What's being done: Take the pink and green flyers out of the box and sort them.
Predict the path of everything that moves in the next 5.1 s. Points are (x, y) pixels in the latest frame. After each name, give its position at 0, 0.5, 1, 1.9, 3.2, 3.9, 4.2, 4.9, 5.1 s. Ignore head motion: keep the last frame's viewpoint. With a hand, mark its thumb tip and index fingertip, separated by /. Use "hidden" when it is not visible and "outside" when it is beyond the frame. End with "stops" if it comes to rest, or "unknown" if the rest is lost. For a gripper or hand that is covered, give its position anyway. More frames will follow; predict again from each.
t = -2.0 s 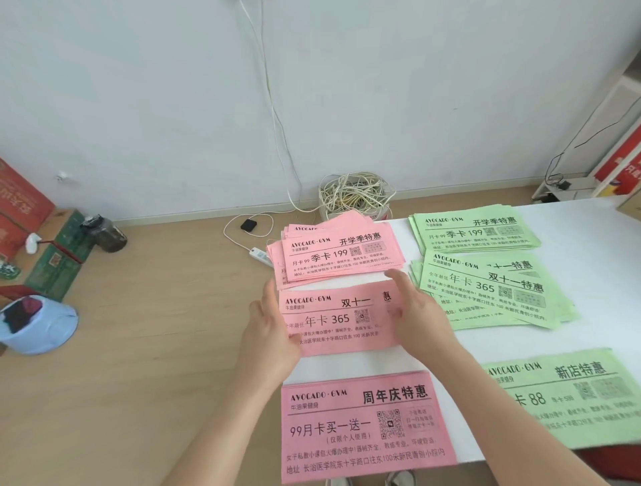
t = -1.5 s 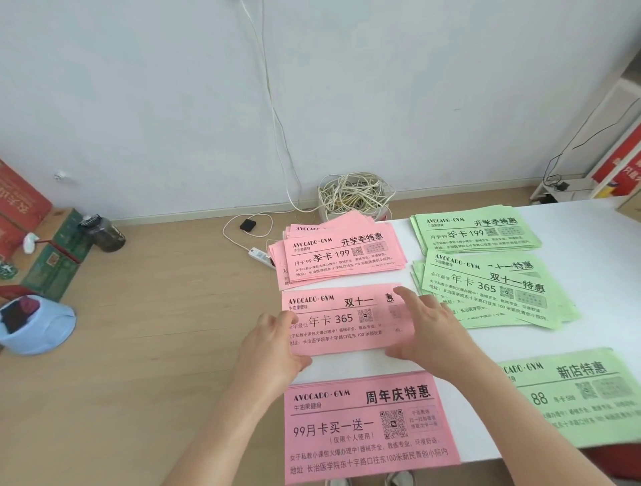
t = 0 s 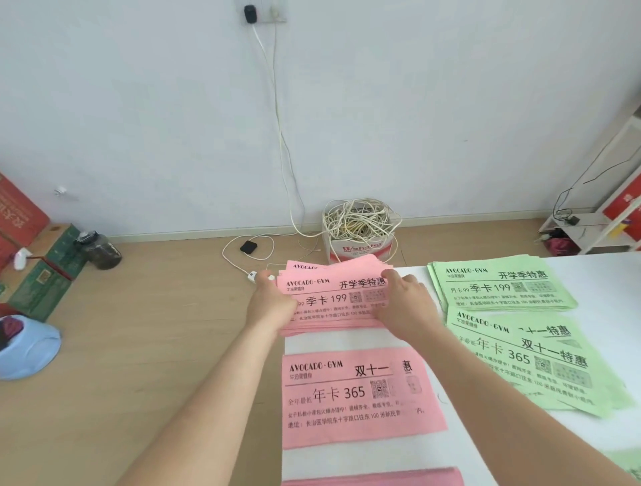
stack of pink 199 flyers: (339, 297) (342, 271) (344, 302) (346, 284) (345, 283) (340, 298) stops
left hand: (290, 300)/(269, 272) (292, 282)/(292, 242) (289, 293)/(309, 259) (315, 257)/(305, 246) (284, 296)/(288, 270) (293, 307)/(284, 285) (314, 328)/(293, 289) (293, 315)/(296, 302) (300, 320)/(295, 279)
right hand: (376, 305)/(386, 272) (389, 266)/(409, 210) (394, 288)/(384, 267) (392, 288)/(387, 255) (402, 289)/(396, 278) (401, 294)/(399, 289) (371, 301)/(398, 278) (376, 322)/(394, 269) (378, 327)/(388, 263)

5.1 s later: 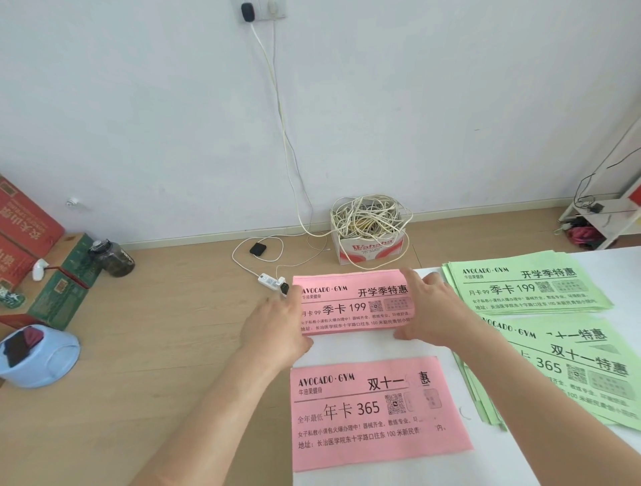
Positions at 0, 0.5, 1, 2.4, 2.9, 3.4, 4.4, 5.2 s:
stack of green 365 flyers: (559, 371) (559, 371) (559, 371) (559, 371) (592, 385) (625, 372) (640, 355) (621, 353)
left hand: (308, 331)/(301, 287) (324, 339)/(343, 274) (319, 329)/(304, 263) (565, 421)/(540, 371) (575, 420)/(544, 383) (556, 372)/(536, 326) (559, 365)/(584, 293) (538, 369)/(576, 329)
right hand: (391, 336)/(400, 266) (399, 334)/(358, 258) (403, 334)/(397, 247) outside outside outside outside outside

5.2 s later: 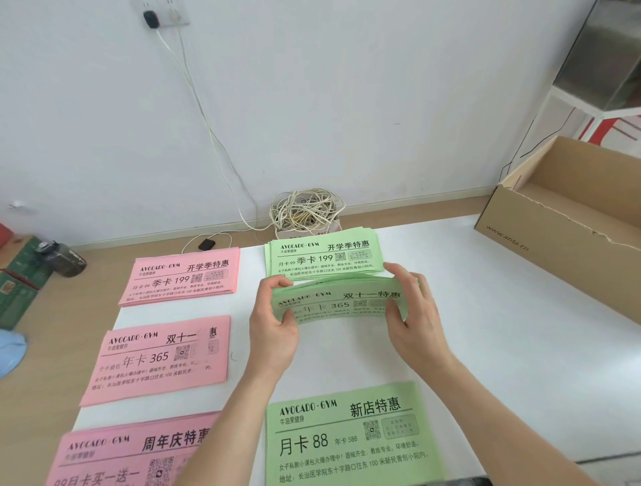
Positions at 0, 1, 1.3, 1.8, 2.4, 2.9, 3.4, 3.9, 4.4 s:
stack of green 365 flyers: (340, 301) (335, 298) (333, 303) (331, 326) (334, 328) stops
left hand: (285, 317)/(291, 282) (287, 314)/(280, 287) (278, 323)/(275, 298) (271, 349)/(262, 316) (289, 361)/(276, 332) (288, 360)/(283, 341) (277, 340)/(267, 319) (296, 262)/(273, 244) (288, 258)/(294, 222)
right hand: (395, 301)/(383, 264) (400, 304)/(393, 267) (400, 304)/(389, 270) (399, 325)/(378, 277) (380, 355)/(383, 303) (382, 348)/(381, 316) (377, 337)/(384, 299) (360, 253)/(371, 228) (359, 256)/(368, 235)

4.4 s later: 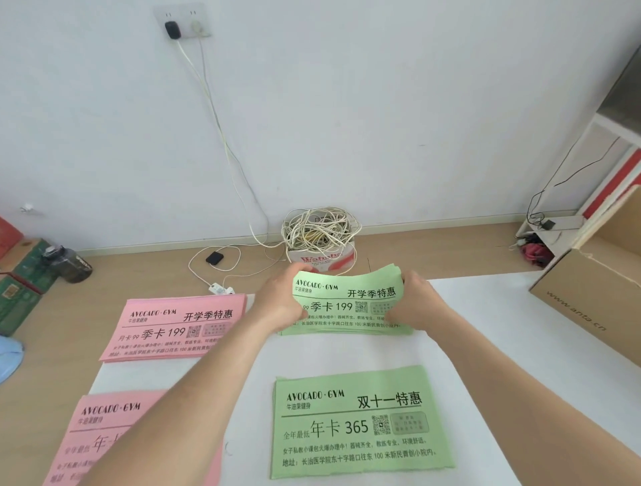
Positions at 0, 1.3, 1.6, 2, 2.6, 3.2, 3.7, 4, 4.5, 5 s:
stack of green 199 flyers: (348, 303) (342, 300) (341, 300) (340, 307) (343, 318) stops
left hand: (302, 312)/(312, 269) (284, 301)/(300, 288) (273, 302)/(290, 287) (273, 308)/(278, 286) (301, 341)/(278, 304) (297, 342)/(285, 295) (298, 348)/(324, 289) (297, 348)/(323, 284) (292, 346)/(289, 317) (292, 347)/(285, 314)
right hand: (387, 315)/(398, 288) (399, 299)/(382, 275) (407, 299)/(385, 279) (405, 307)/(384, 283) (382, 322)/(402, 282) (385, 343)/(388, 288) (380, 343)/(356, 276) (379, 344)/(353, 274) (389, 346)/(393, 292) (391, 344)/(394, 295)

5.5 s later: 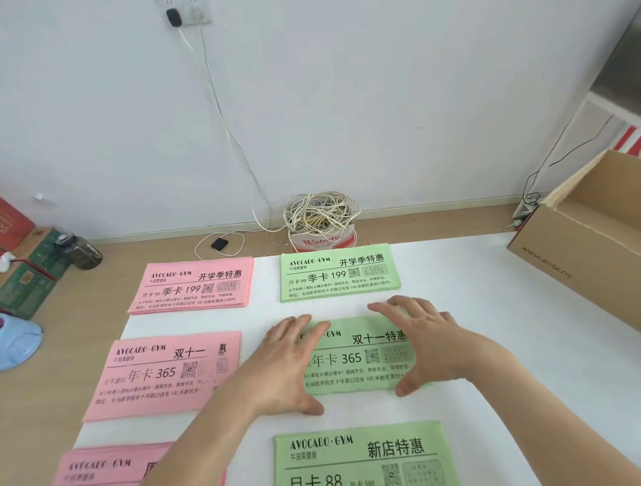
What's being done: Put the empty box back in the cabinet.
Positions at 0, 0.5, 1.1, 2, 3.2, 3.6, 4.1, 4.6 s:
open brown cardboard box: (593, 233) (593, 233) outside outside hidden outside outside (271, 465)
left hand: (325, 405)/(328, 314) (335, 389)/(333, 306) (498, 348)/(510, 344) (502, 298)/(515, 262) unknown
right hand: (395, 393)/(369, 300) (404, 350)/(407, 280) outside outside unknown

